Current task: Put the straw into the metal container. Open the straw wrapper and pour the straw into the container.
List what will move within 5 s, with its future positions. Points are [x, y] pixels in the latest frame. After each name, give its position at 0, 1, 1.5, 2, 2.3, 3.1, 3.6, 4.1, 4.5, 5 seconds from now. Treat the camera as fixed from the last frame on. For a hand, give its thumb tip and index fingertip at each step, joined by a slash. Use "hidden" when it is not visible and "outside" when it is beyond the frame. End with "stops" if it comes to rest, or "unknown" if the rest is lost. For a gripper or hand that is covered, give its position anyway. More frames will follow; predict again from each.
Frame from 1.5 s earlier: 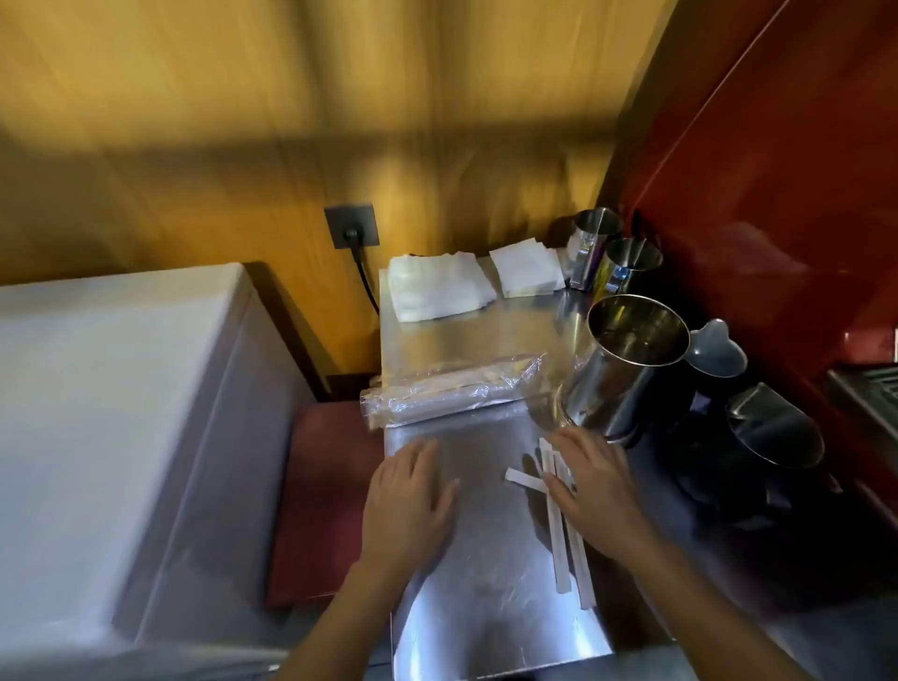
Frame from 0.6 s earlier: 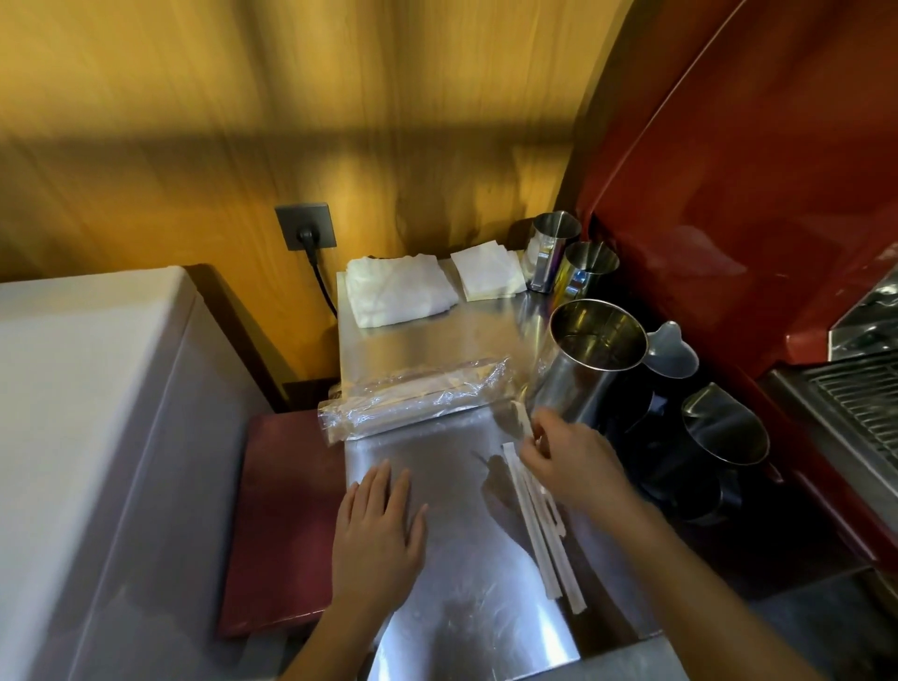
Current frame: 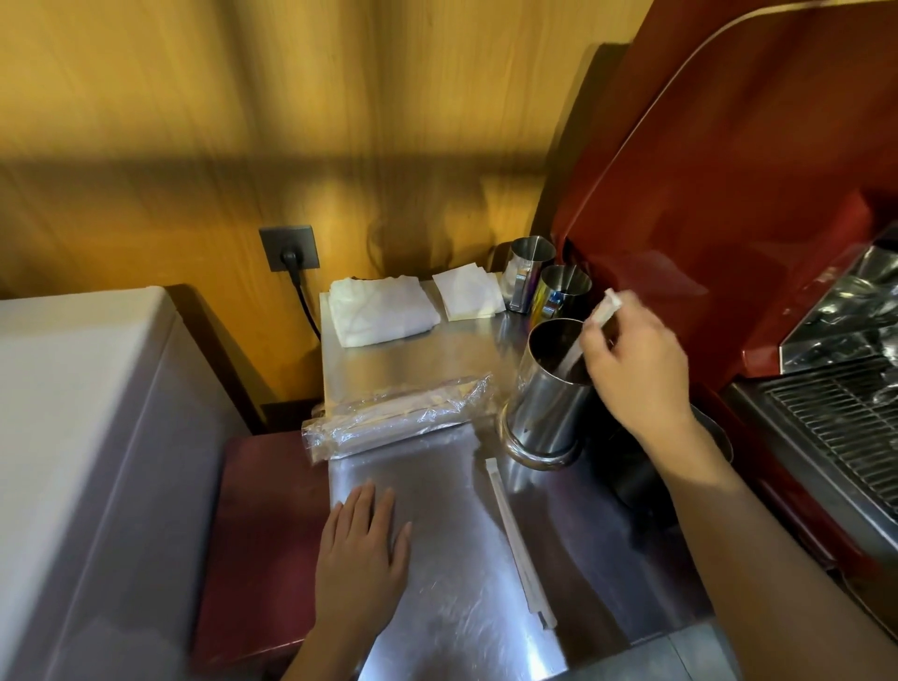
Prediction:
single paper-wrapped straw: [578, 347] [533, 347] [533, 347] [533, 347] [533, 347] hidden hidden hidden hidden hidden
pair of paper-wrapped straws: [519, 542] [521, 543] [539, 545] [549, 360] [594, 318] [537, 348] stops
clear plastic bag: [400, 417] [400, 417] [400, 417] [400, 417] [400, 417] [400, 417] [402, 413] [396, 411] [395, 430] [375, 428]
bundle of paper-wrapped straws: [398, 420] [398, 420] [398, 420] [398, 420] [398, 420] [398, 420] [398, 413] [383, 424] [386, 443] [381, 481]
left hand: [403, 510]/[388, 515] [405, 530]/[389, 509] [406, 526]/[389, 510] [404, 510]/[390, 514] [403, 510]/[390, 515] [388, 489]/[387, 482] [406, 425]/[385, 392] [388, 443]/[388, 424] [414, 452]/[398, 429] [419, 453]/[409, 452]
right hand: [589, 320]/[598, 318] [501, 509]/[516, 505] [509, 517]/[509, 502] [541, 341]/[542, 343] [594, 295]/[600, 297] [465, 360]/[463, 357] [425, 421]/[409, 387] [413, 455]/[416, 428] [406, 414]/[414, 384] [410, 377]/[413, 378]

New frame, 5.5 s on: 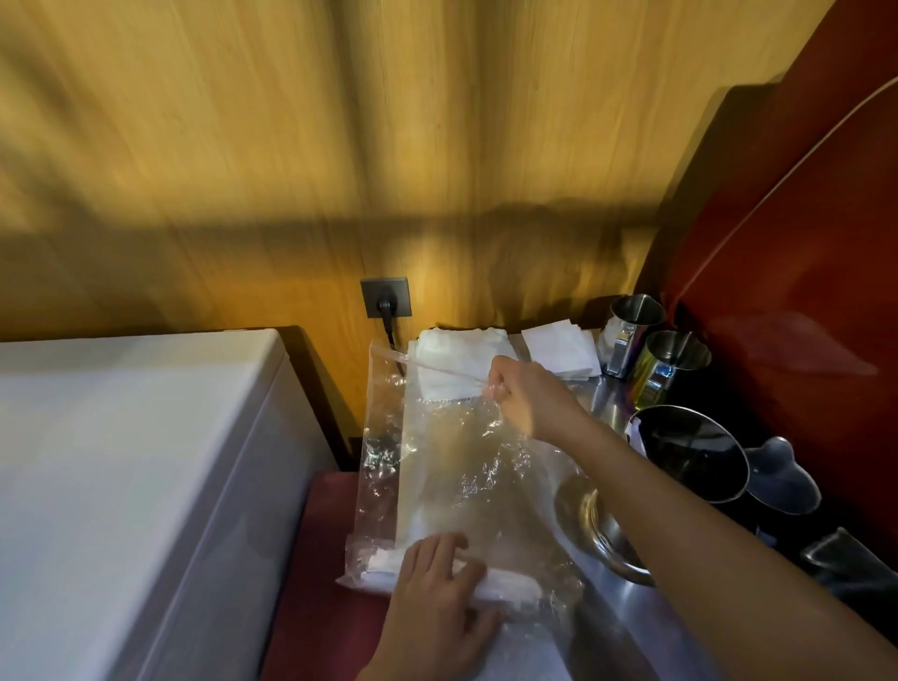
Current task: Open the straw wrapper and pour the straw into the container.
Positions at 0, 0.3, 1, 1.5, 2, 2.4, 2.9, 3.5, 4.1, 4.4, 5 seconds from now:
clear plastic bag: [456, 484] [458, 478] [453, 492] [438, 492] [443, 486] [448, 390] [443, 349] [400, 351] [415, 376] [434, 411] [425, 408]
bundle of paper-wrapped straws: [452, 577] [451, 589] [455, 606] [451, 628] [448, 623] [468, 513] [526, 467] [494, 446] [557, 431] [538, 434] [458, 463]
left hand: [502, 619]/[482, 585] [503, 631]/[502, 589] [459, 348]/[461, 361] [471, 328]/[462, 260] [548, 327]/[549, 338] [477, 225]/[487, 243] [474, 289]/[500, 218] [461, 303]/[458, 314] [414, 308]/[416, 313] [406, 346]/[400, 363] [416, 336]/[407, 355]
right hand: [490, 383]/[495, 390] [493, 363]/[501, 369] [488, 365]/[489, 346] [521, 396]/[521, 394] [532, 403]/[530, 405] [529, 454]/[530, 451] [549, 385]/[544, 388] [565, 389]/[568, 384] [606, 305]/[595, 326] [573, 310]/[570, 334] [589, 292]/[585, 318]

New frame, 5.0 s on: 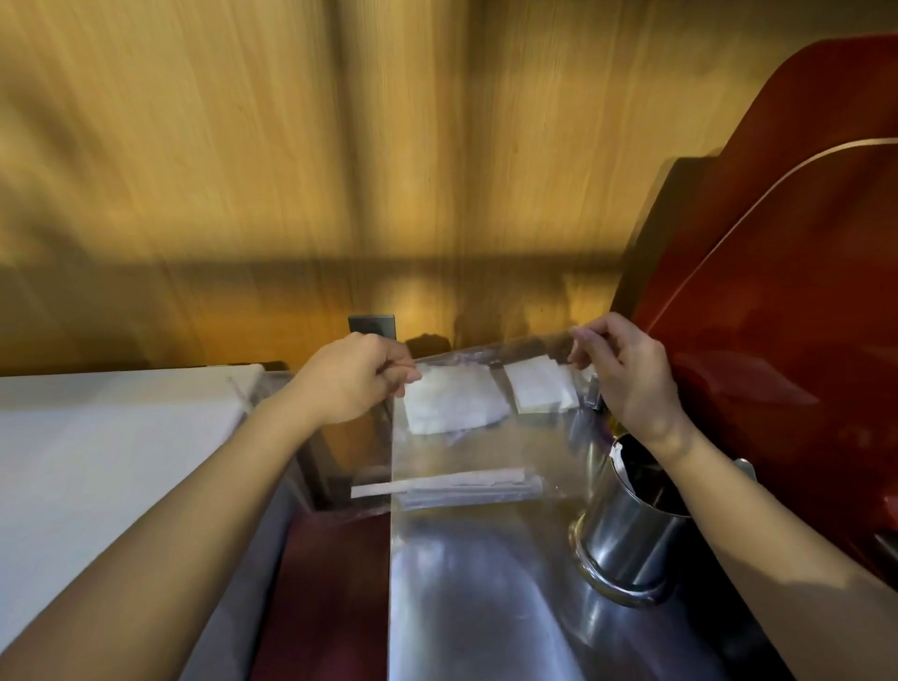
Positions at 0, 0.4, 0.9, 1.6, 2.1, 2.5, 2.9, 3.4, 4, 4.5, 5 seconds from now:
clear plastic bag: [428, 435] [425, 421] [444, 334] [607, 262] [732, 366] [733, 376] [760, 376] [861, 338] outside outside [755, 343]
bundle of paper-wrapped straws: [460, 487] [428, 486] [438, 405] [579, 377] [697, 471] [687, 471] [698, 471] [778, 470] outside outside [769, 478]
left hand: [418, 367]/[411, 385] [431, 340]/[436, 354] [460, 248]/[452, 261] [655, 123]/[639, 140] [758, 241]/[732, 256] [756, 263]/[739, 273] [850, 253]/[818, 275] outside outside outside [671, 240]/[671, 255]
right hand: [574, 328]/[571, 351] [594, 355]/[592, 380] [636, 299]/[625, 321] outside outside outside outside outside outside outside outside

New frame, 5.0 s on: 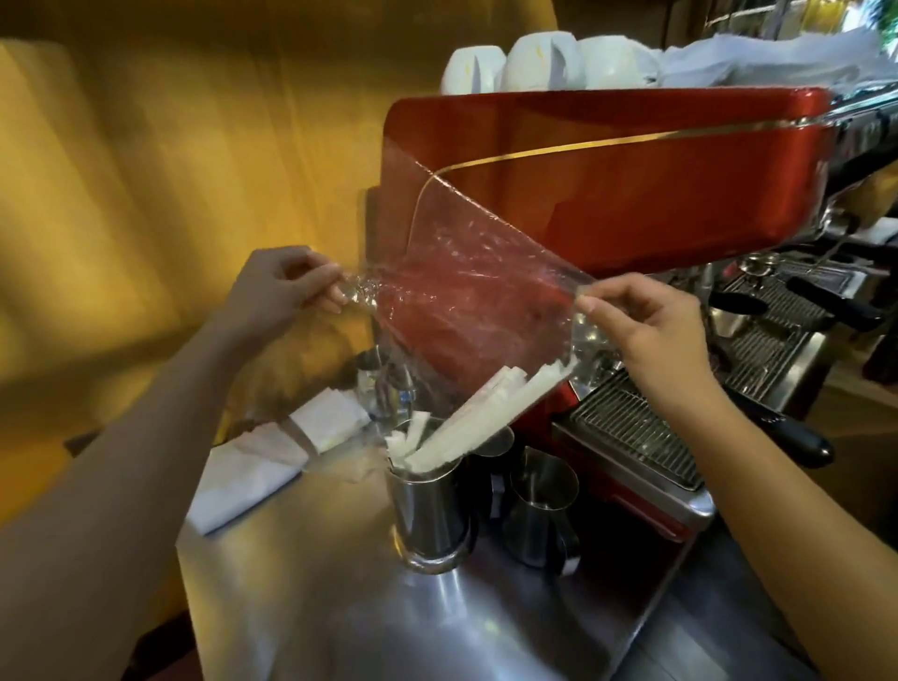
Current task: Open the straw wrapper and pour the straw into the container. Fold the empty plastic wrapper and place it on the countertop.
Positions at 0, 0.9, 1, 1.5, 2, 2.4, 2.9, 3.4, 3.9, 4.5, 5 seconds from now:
clear plastic bag: [414, 330] [344, 354] [338, 354] [331, 355] [329, 352] [331, 347] [322, 264] [307, 370] [247, 427] [238, 451] [232, 433]
bundle of paper-wrapped straws: [477, 418] [428, 411] [424, 413] [427, 416] [415, 451] stops
left hand: [338, 268]/[343, 280] [248, 355]/[254, 356] [237, 352]/[247, 351] [230, 360]/[240, 362] [241, 368]/[243, 367] [245, 369]/[251, 371] [224, 303]/[226, 309] [165, 350]/[173, 371] [99, 431]/[124, 454] [98, 507]/[115, 514] [60, 503]/[68, 484]
right hand: [576, 297]/[573, 298] [470, 257]/[463, 265] [465, 256]/[461, 267] [436, 338]/[429, 342] [440, 308]/[433, 321] [448, 305]/[444, 318] [460, 242]/[455, 258] [402, 288]/[402, 301] [357, 370]/[355, 373] [357, 413]/[354, 409] [356, 404]/[340, 393]

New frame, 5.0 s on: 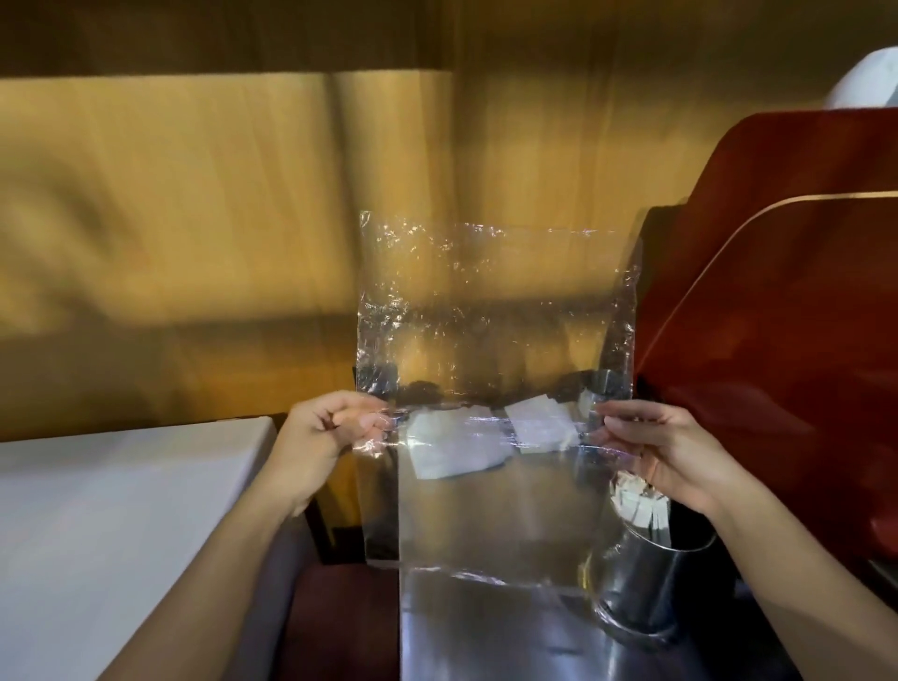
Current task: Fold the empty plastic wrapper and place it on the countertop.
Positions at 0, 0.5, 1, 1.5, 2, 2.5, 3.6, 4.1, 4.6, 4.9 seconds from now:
clear plastic bag: [494, 414] [518, 510] [507, 487] [486, 507] [471, 456] [457, 449] [455, 529] [465, 569] [447, 540] [454, 554]
left hand: [374, 419]/[386, 408] [360, 430]/[387, 439] [404, 446]/[395, 383] [452, 425]/[478, 362] [297, 364]/[380, 389] [417, 450]/[417, 442] [343, 490]/[380, 498] [431, 528]/[431, 475] [424, 529]/[420, 519] [425, 552]/[424, 554]
right hand: [607, 431]/[593, 413] [629, 405]/[608, 417] [593, 451]/[588, 387] [549, 441]/[527, 387] [522, 399]/[523, 392] [513, 406]/[513, 396] [521, 432]/[509, 440] [476, 489]/[439, 436] [467, 495]/[472, 454] [469, 537]/[478, 526]

